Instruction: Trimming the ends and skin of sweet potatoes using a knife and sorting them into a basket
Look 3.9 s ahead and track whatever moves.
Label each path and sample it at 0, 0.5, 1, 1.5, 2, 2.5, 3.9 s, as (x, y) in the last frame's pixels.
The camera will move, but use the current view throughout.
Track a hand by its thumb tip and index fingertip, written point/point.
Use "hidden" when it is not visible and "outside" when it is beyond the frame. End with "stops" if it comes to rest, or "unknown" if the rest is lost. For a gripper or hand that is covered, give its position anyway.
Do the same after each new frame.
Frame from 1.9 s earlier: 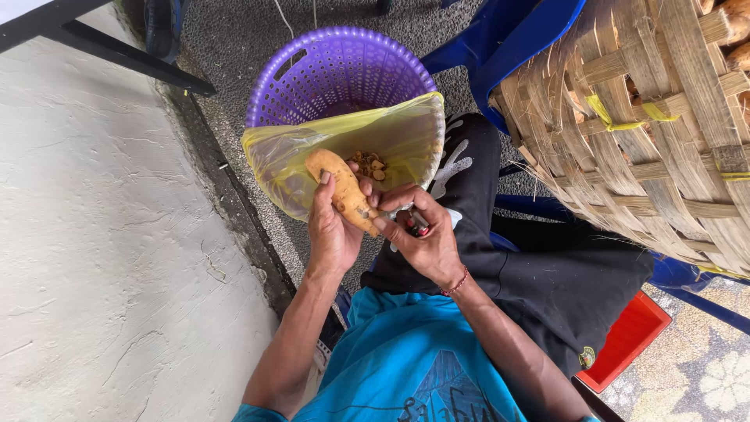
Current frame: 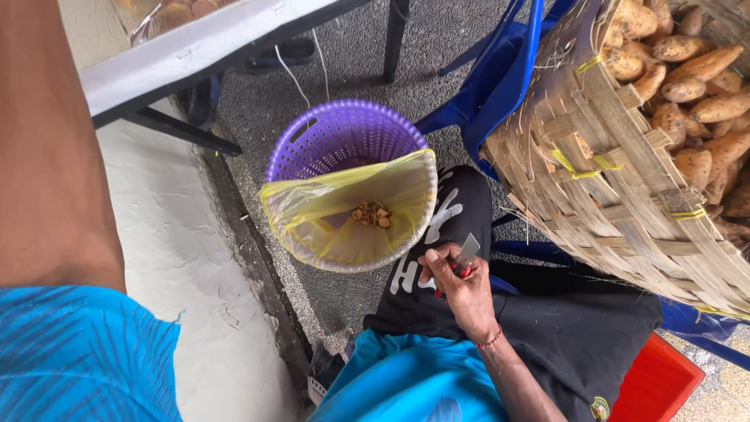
red-handled knife: (464, 264) (471, 259) (614, 296) outside (643, 122) (636, 117) (405, 228)
long curved sweet potato: hidden hidden (578, 99) (578, 99) (578, 99) (587, 102) (356, 239)
right hand: (429, 249)/(420, 263) (437, 247)/(427, 261) (558, 286)/(543, 282) (725, 146)/(726, 153) (630, 132)/(632, 130) (634, 129)/(635, 136) (366, 230)/(376, 197)

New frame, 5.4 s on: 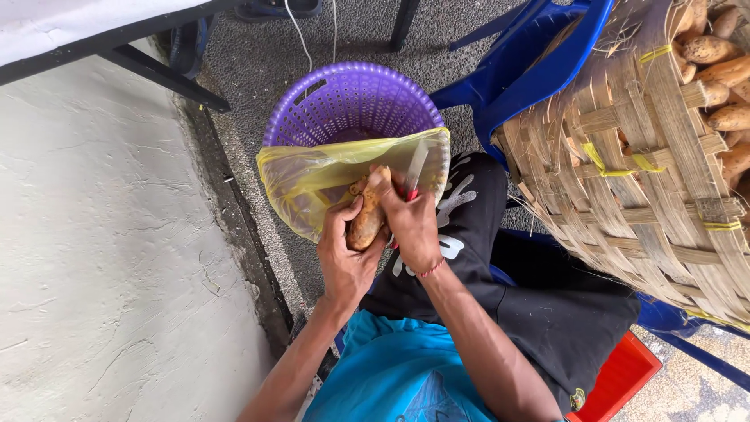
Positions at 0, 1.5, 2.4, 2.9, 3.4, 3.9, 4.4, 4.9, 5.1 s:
red-handled knife: (412, 188) (422, 177) (407, 183) (401, 182) (420, 176) (414, 176) (404, 194) (417, 180) (435, 191)
long curved sweet potato: (368, 215) (379, 210) (380, 207) (379, 205) (386, 217) (378, 218) (365, 221) (377, 225) (366, 214)
left hand: (389, 225)/(359, 205) (383, 234)/(370, 213) (376, 246)/(368, 217) (373, 240)/(366, 216) (402, 241)/(387, 232) (395, 240)/(387, 241) (336, 207)/(373, 235) (354, 211)/(384, 239) (357, 206)/(377, 228)
right hand: (366, 162)/(383, 163) (390, 158)/(382, 177) (381, 174)/(384, 193) (374, 183)/(378, 181) (379, 158)/(371, 183) (367, 164)/(364, 184) (364, 181)/(363, 184) (397, 150)/(385, 173) (399, 166)/(393, 170)

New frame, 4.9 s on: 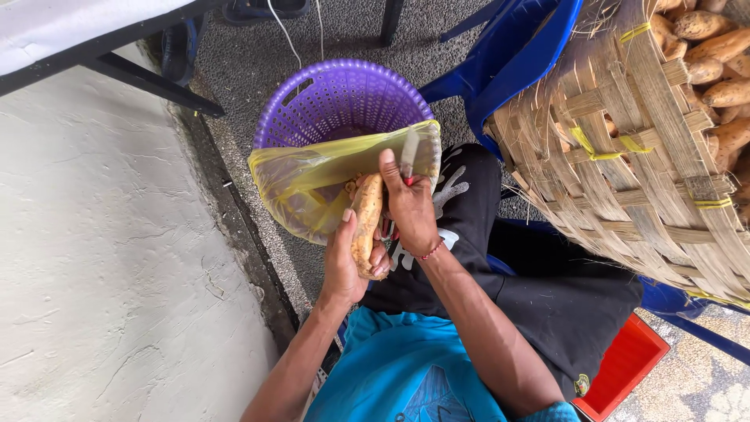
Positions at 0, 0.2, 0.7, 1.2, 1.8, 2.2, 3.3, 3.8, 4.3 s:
red-handled knife: (408, 175) (425, 185) (415, 192) (411, 193) (393, 192) (399, 185) (389, 195) (378, 206) (404, 182)
long curved sweet potato: (367, 222) (355, 211) (355, 205) (351, 210) (352, 227) (360, 225) (355, 221) (353, 220) (370, 240)
left hand: (346, 209)/(377, 236) (348, 204)/(370, 225) (368, 206)/(364, 226) (351, 205)/(365, 222) (340, 218)/(373, 232) (345, 223)/(376, 233) (336, 215)/(363, 225) (336, 215)/(358, 224) (359, 219)/(390, 239)
right hand: (386, 146)/(376, 170) (388, 162)/(383, 167) (373, 180)/(373, 183) (382, 180)/(377, 199) (359, 181)/(357, 180) (360, 158)/(360, 195) (348, 194)/(363, 208) (330, 218)/(358, 184) (367, 161)/(368, 201)

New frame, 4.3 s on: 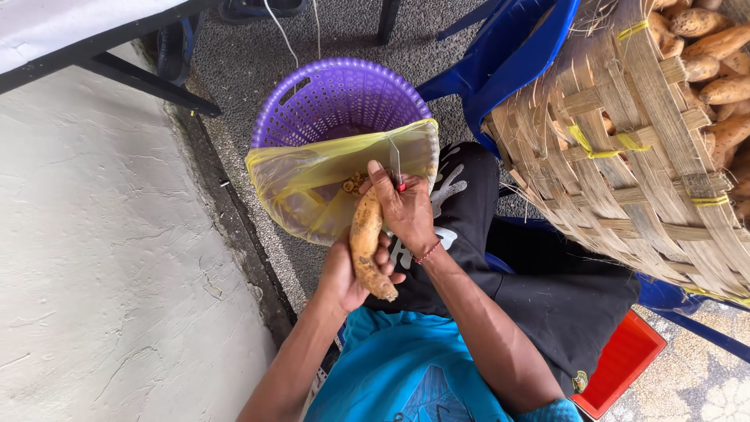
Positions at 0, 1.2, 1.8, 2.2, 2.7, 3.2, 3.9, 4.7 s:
red-handled knife: (400, 182) (386, 198) (383, 202) (390, 177) (391, 188) (389, 182) (391, 188) (375, 204)
long curved sweet potato: (367, 240) (356, 222) (350, 220) (364, 229) (366, 234) (363, 237) (362, 235) (349, 204)
left hand: (355, 219)/(386, 239) (340, 212)/(362, 221) (345, 217)/(363, 227) (355, 218)/(384, 232) (359, 213)/(382, 224) (348, 209)/(381, 243) (345, 209)/(378, 249) (331, 200)/(361, 228)
right hand: (362, 161)/(364, 201) (345, 202)/(365, 201) (346, 206)/(356, 203) (365, 169)/(372, 195) (354, 180)/(360, 191) (356, 173)/(360, 193) (348, 194)/(346, 190) (332, 207)/(350, 170)

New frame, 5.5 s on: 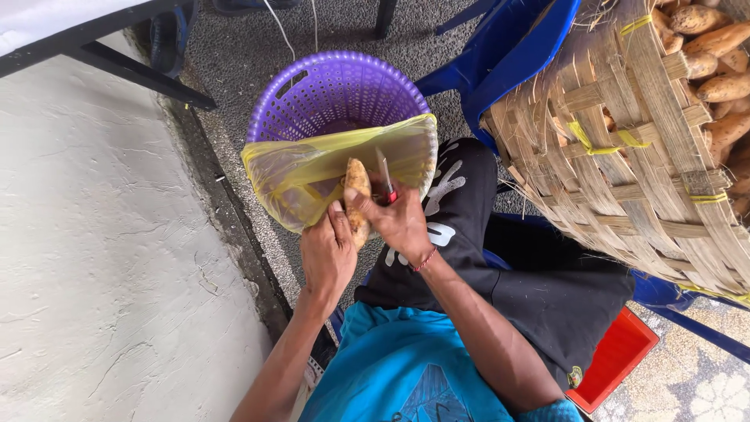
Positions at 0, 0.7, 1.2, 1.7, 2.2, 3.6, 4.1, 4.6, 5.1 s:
red-handled knife: (390, 192) (372, 201) (392, 179) (394, 184) (384, 197) (406, 176) (401, 177) (377, 194) (390, 190)
long curved sweet potato: (356, 203) (342, 207) (356, 226) (354, 215) (343, 209) (351, 221) (345, 222) (333, 204) (354, 198)
left hand: (333, 199)/(347, 216) (321, 201)/(352, 215) (342, 209)/(377, 229) (327, 198)/(368, 211) (323, 192)/(361, 211) (339, 202)/(367, 232) (330, 198)/(357, 234) (307, 192)/(340, 186) (364, 217)/(344, 181)
right hand: (340, 185)/(352, 184) (325, 210)/(341, 182) (355, 169)/(360, 190) (351, 180)/(367, 178) (340, 200)/(353, 173) (370, 168)/(374, 185) (366, 170)/(369, 186) (333, 202)/(338, 192) (353, 183)/(355, 180)

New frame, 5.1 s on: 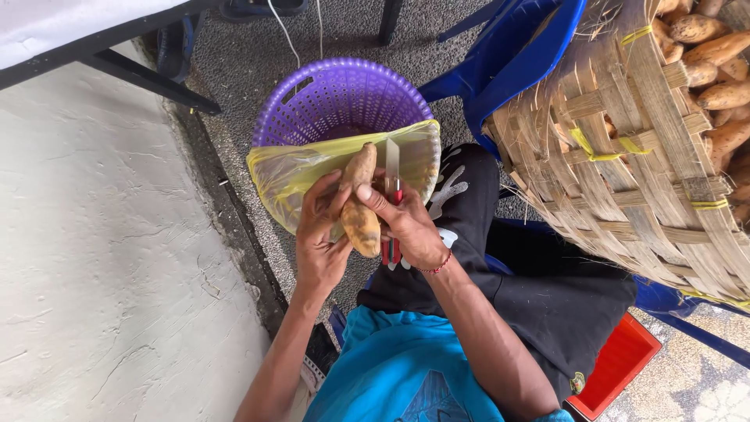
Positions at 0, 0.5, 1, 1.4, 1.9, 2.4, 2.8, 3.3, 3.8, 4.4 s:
red-handled knife: (393, 193) (390, 193) (384, 196) (395, 181) (399, 178) (383, 195) (398, 184) (387, 194) (382, 198) (417, 173)
long curved sweet potato: (357, 202) (358, 221) (354, 220) (366, 233) (362, 229) (353, 220) (357, 227) (352, 222) (352, 221) (377, 216)
left hand: (367, 220)/(348, 184) (342, 206)/(362, 210) (338, 208)/(351, 211) (347, 214)/(356, 212) (337, 213)/(347, 195) (324, 215)/(337, 196) (329, 208)/(343, 208) (321, 212)/(336, 197) (321, 214)/(330, 205) (361, 217)/(374, 220)
right hand: (356, 186)/(358, 183) (354, 198)/(372, 206) (342, 202)/(356, 159) (364, 169)/(363, 185) (375, 164)/(369, 192) (344, 198)/(366, 168) (374, 165)/(367, 178) (347, 188)/(377, 173) (330, 208)/(364, 167) (381, 156)/(370, 175)

